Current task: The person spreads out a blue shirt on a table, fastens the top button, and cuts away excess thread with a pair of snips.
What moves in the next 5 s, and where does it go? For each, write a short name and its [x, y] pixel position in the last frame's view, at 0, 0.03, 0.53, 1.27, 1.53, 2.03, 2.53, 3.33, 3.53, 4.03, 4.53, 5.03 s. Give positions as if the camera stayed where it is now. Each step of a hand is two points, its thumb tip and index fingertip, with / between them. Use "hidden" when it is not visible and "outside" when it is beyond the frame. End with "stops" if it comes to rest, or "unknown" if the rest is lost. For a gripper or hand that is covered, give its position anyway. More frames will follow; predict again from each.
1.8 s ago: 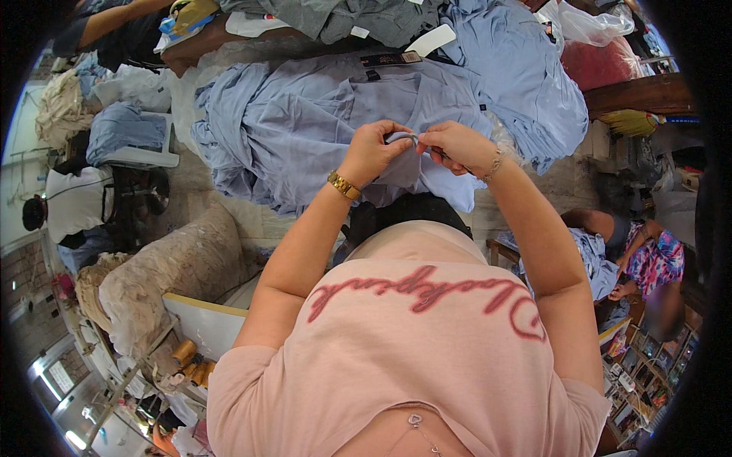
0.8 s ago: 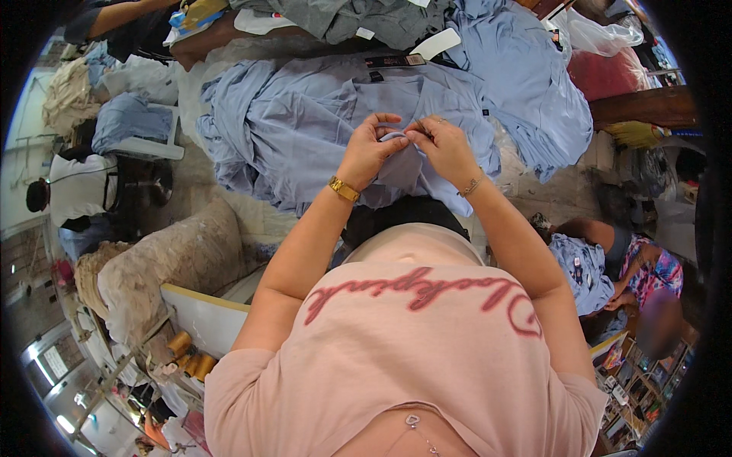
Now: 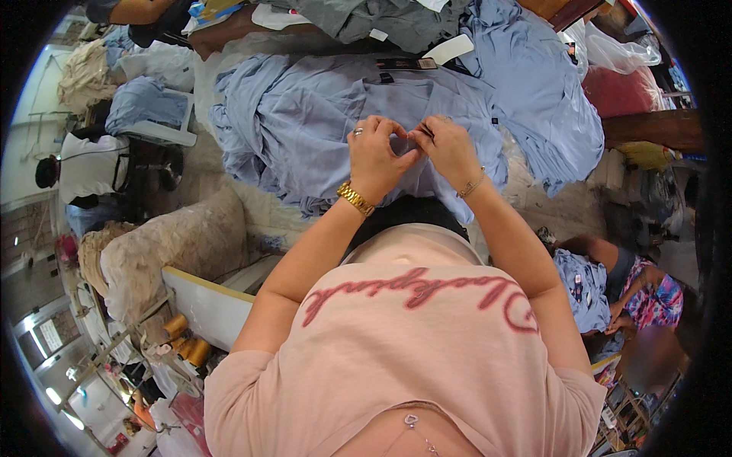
metal thread snips: [427, 131] [423, 130] [434, 125] [451, 159] [445, 163] [447, 159] [449, 158] [446, 157] [446, 157] [448, 160] [450, 162] [439, 133]
left hand: [408, 142]/[399, 131] [408, 142]/[399, 130] [414, 143]/[404, 129] [411, 149]/[411, 133] [410, 148]/[410, 132] [410, 151]/[411, 137] [414, 152]/[414, 137] [414, 150]/[414, 135] [413, 151]/[414, 135] [412, 152]/[415, 136] [413, 154]/[416, 136] [420, 155]/[408, 126]
right hand: [414, 133]/[423, 133] [414, 132]/[424, 133] [418, 134]/[418, 137] [435, 134]/[427, 141] [431, 151]/[424, 156] [428, 144]/[430, 159] [428, 144]/[430, 156] [427, 143]/[437, 155] [430, 144]/[435, 159] [430, 146]/[438, 161] [437, 147]/[444, 160] [422, 138]/[424, 141]

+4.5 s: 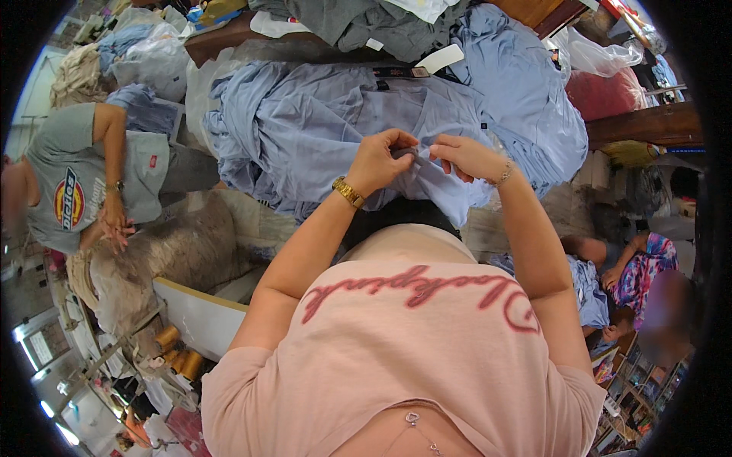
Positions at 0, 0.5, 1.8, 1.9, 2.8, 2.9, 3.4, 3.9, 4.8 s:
metal thread snips: [446, 165] [435, 137] hidden hidden hidden hidden hidden hidden hidden
left hand: [411, 157]/[413, 141] [417, 159]/[406, 131] [421, 142]/[409, 129] [422, 141]/[411, 128] [420, 139]/[410, 128] [419, 140]/[410, 129] [421, 143]/[416, 126] [420, 145]/[414, 129] [412, 142]/[407, 130]
right hand: [434, 150]/[440, 163] [418, 142]/[420, 145] [430, 133]/[432, 143] [428, 132]/[431, 140] [429, 131]/[430, 133] [429, 129]/[429, 133] [424, 128]/[425, 135] [420, 131]/[422, 139] [416, 130]/[421, 138]

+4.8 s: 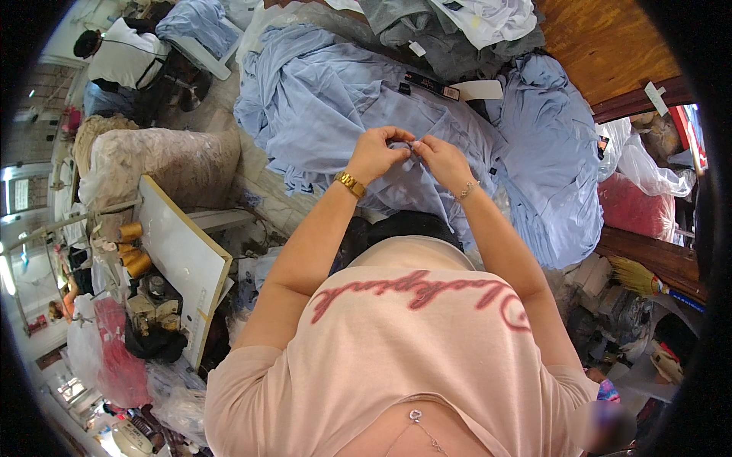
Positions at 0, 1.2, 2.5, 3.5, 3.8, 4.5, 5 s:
metal thread snips: hidden [420, 144] hidden hidden hidden [441, 158] [435, 152]
right hand: [417, 143]/[421, 154] [409, 144]/[412, 145] [421, 156]/[418, 168] [420, 160]/[424, 174] [420, 159]/[424, 176] [424, 159]/[433, 166] [420, 152]/[417, 157]

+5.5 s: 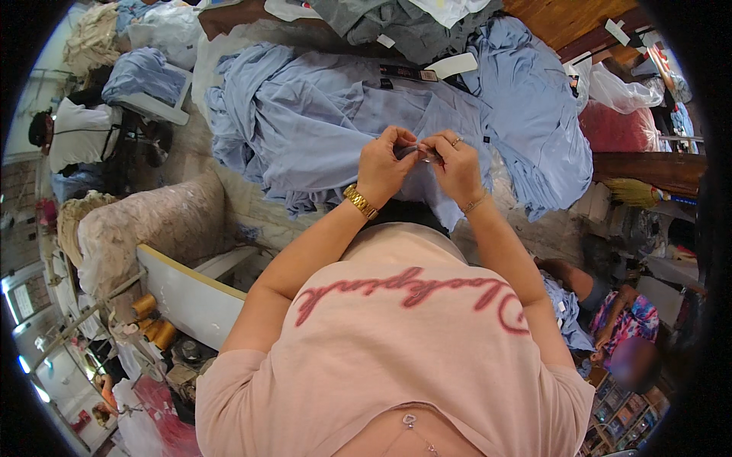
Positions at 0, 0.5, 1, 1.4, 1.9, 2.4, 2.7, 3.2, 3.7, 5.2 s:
metal thread snips: [433, 154] [442, 140] [446, 168] [432, 155] [440, 169] [442, 175] [435, 191] [430, 200] [432, 200] [429, 207]
left hand: [420, 153]/[408, 140] [413, 157]/[411, 143] [410, 158]/[409, 142] [409, 164]/[405, 146] [414, 174]/[414, 159] [413, 173]/[412, 165] [411, 169]/[411, 164] [412, 167]/[414, 162] [412, 169]/[414, 164] [406, 166]/[406, 158]
right hand: [425, 149]/[427, 146] [422, 141]/[419, 147] [434, 150]/[428, 156] [416, 161]/[418, 156] [423, 172]/[423, 164] [421, 172]/[421, 172] [440, 170]/[427, 172] [428, 177]/[416, 183] [429, 175]/[415, 182] [417, 178]/[415, 188]

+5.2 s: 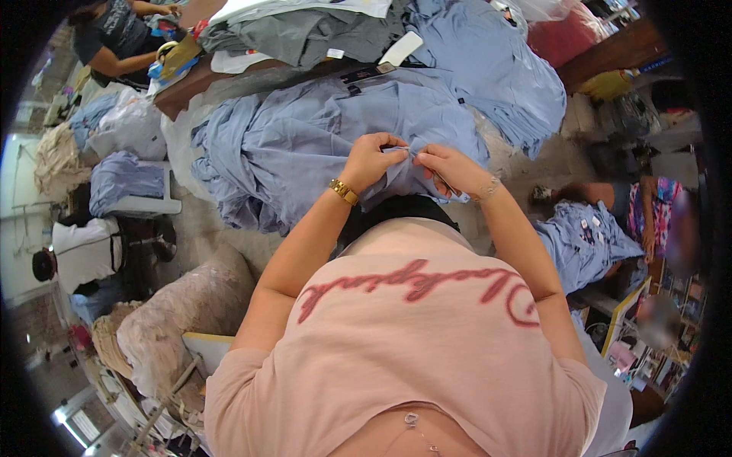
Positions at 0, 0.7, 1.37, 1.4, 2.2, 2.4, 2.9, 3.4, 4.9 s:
light blue shirt: [343, 136] [344, 140] [347, 141] [346, 142] [344, 141] [341, 142] [340, 142] [341, 140] [332, 162]
metal thread snips: [441, 181] [413, 138] [417, 122] [417, 122] hidden hidden hidden hidden hidden
left hand: [405, 154]/[401, 148] [402, 150]/[390, 137] [400, 147]/[393, 135] [400, 148]/[394, 135] [396, 146]/[393, 134] [398, 145]/[396, 133] [398, 146]/[397, 135] [397, 144]/[397, 133] [292, 388]/[290, 389]
right hand: [420, 159]/[422, 170] [401, 138]/[406, 145] [401, 128]/[403, 132] [402, 126]/[404, 127] [411, 141]/[413, 146] [410, 139]/[411, 143] [411, 140]/[412, 140] [407, 139]/[408, 143] [381, 127]/[372, 119]

